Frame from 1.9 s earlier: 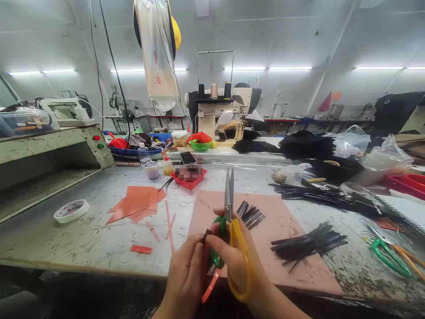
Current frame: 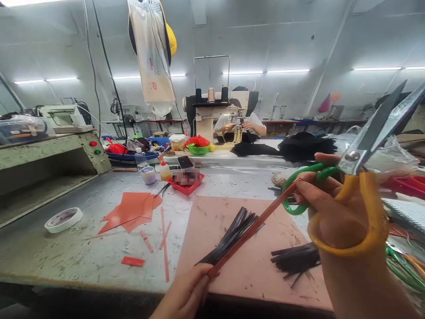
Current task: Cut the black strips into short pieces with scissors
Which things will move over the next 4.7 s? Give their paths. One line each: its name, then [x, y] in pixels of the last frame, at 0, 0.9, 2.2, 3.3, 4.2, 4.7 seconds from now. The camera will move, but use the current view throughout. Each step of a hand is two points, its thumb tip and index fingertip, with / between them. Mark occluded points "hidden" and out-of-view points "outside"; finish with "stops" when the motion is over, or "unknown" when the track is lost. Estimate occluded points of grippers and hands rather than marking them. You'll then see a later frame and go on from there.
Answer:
scissors with yellow and green handles: [353, 168] [263, 276] [242, 300] [222, 262] [246, 240] [251, 244]
long orange template strip: [252, 229] [235, 231] [239, 252] [247, 248] [215, 292] [214, 290]
long black strip: [248, 230] [207, 266] [202, 273] [155, 279] [216, 258] [216, 266]
left hand: [212, 273]/[219, 280] [221, 253]/[221, 261] [206, 269]/[205, 288] [162, 277]/[165, 286] [221, 263]/[230, 247] [225, 270]/[232, 259]
right hand: [297, 182]/[314, 160] [269, 285]/[262, 267] [237, 315]/[234, 318] [217, 277]/[207, 261] [218, 261]/[227, 230] [222, 264]/[229, 234]

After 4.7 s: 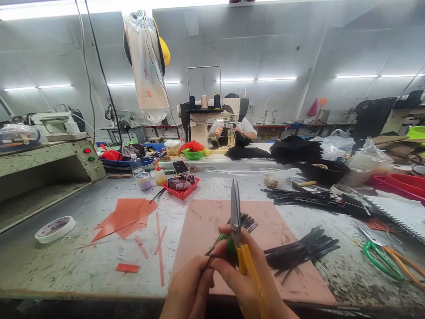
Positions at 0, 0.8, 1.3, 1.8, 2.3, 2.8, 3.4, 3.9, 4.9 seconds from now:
scissors with yellow and green handles: [238, 241] [233, 239] [235, 236] [236, 239] [322, 151] [423, 129] [374, 203] [320, 315] [316, 315]
long orange template strip: [205, 285] [213, 271] [218, 279] [213, 269] [257, 220] [316, 207] [307, 234] [303, 238] [317, 254]
long black strip: [207, 264] [211, 269] [226, 253] [240, 237] [254, 222] [278, 253] [262, 265] [265, 267] [274, 262]
left hand: [215, 268]/[223, 258] [216, 266]/[218, 286] [224, 279]/[228, 302] [218, 270]/[222, 284] [235, 263]/[240, 268] [290, 253]/[278, 254] [288, 254]/[287, 258] [289, 254]/[289, 259] [280, 264]/[274, 274]
right hand: [211, 260]/[219, 233] [215, 267]/[214, 236] [226, 273]/[217, 236] [216, 270]/[216, 234] [288, 177]/[294, 153] [369, 155]/[381, 130] [354, 216]/[360, 206] outside outside

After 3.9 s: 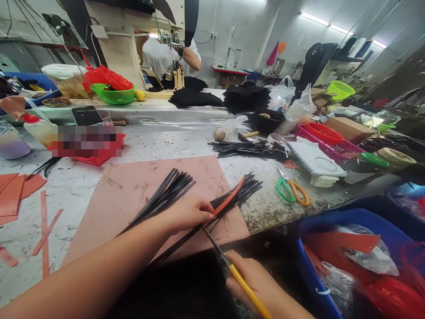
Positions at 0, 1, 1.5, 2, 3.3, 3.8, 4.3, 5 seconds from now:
scissors with yellow and green handles: [229, 265] [227, 263] [216, 241] [234, 216] hidden hidden hidden hidden
long orange template strip: [228, 198] [236, 211] [236, 211] [237, 235] hidden hidden [141, 206] [123, 203]
long black strip: [186, 238] [196, 231] [83, 281] outside hidden hidden [101, 227] [84, 222]
left hand: [213, 217]/[213, 221] [201, 232]/[196, 241] unknown
right hand: [223, 279]/[224, 275] [220, 275]/[215, 268] [228, 242]/[209, 230] [219, 213]/[207, 198] unknown

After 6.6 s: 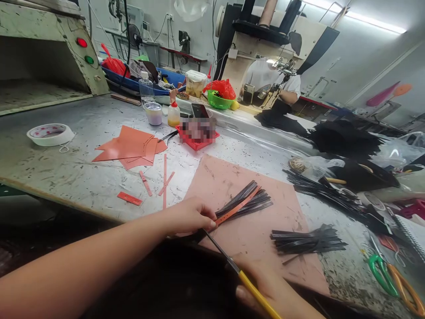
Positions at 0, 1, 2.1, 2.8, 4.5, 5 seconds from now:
scissors with yellow and green handles: [238, 270] [236, 269] [236, 270] [264, 198] [383, 241] hidden
long orange template strip: [236, 208] [235, 209] hidden hidden [303, 277] hidden
long black strip: [198, 235] [197, 236] [190, 238] [185, 212] [304, 268] [294, 238]
left hand: [215, 227]/[215, 229] [215, 228]/[214, 229] [187, 237]/[187, 252] [186, 217]/[191, 221] unknown
right hand: [235, 290]/[224, 275] [233, 288]/[221, 273] [228, 285]/[223, 270] [230, 223]/[230, 191] [310, 275]/[326, 207] unknown

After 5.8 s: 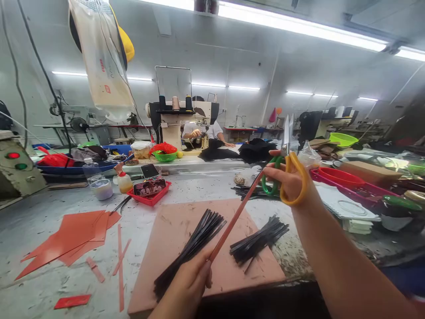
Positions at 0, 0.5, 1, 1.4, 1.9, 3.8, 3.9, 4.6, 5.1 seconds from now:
scissors with yellow and green handles: [286, 156] [322, 161] [299, 234] [277, 303] [275, 299] [259, 173] [263, 155] [195, 238] [199, 240]
long orange template strip: [236, 216] [273, 208] [260, 232] [264, 229] [266, 231] [248, 214] [240, 223] [164, 295] [175, 273]
long black strip: [208, 250] [225, 262] [225, 269] [230, 265] [231, 266] [159, 276] [163, 264] [168, 264] [173, 269]
left hand: [213, 257]/[222, 263] [252, 243]/[246, 246] [250, 249]/[247, 251] [254, 247]/[250, 250] [254, 249]/[251, 253] [162, 275]/[165, 292] [165, 263]/[170, 276] [170, 268]/[182, 271] [178, 276]/[187, 281]
right hand: [264, 169]/[270, 155] [301, 172]/[309, 162] unknown

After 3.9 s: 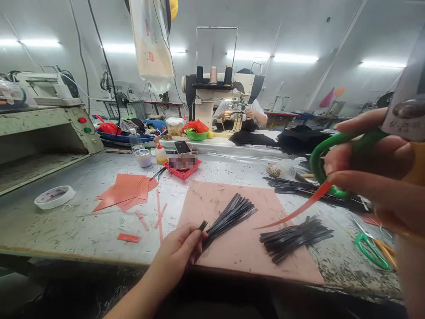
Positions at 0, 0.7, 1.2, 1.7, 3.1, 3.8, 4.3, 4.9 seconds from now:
scissors with yellow and green handles: [398, 124] [241, 214] [245, 217] [248, 218] hidden [240, 267] [240, 266] [235, 278]
long orange template strip: [299, 210] [207, 255] [217, 239] [219, 237] [246, 203] [232, 217] [233, 216] [229, 223]
long black strip: [202, 228] [211, 230] [216, 235] [217, 235] [201, 243] [196, 248] [196, 250] [199, 253]
left hand: [206, 228]/[207, 240] [212, 234]/[221, 239] [221, 242]/[226, 249] [220, 240]/[226, 245] [216, 234]/[217, 237] [217, 234]/[219, 238] [218, 235]/[218, 240] [202, 253]/[196, 270]
right hand: [325, 170]/[323, 135] [217, 232]/[223, 203] [222, 232]/[226, 206] [225, 231]/[228, 207] unknown

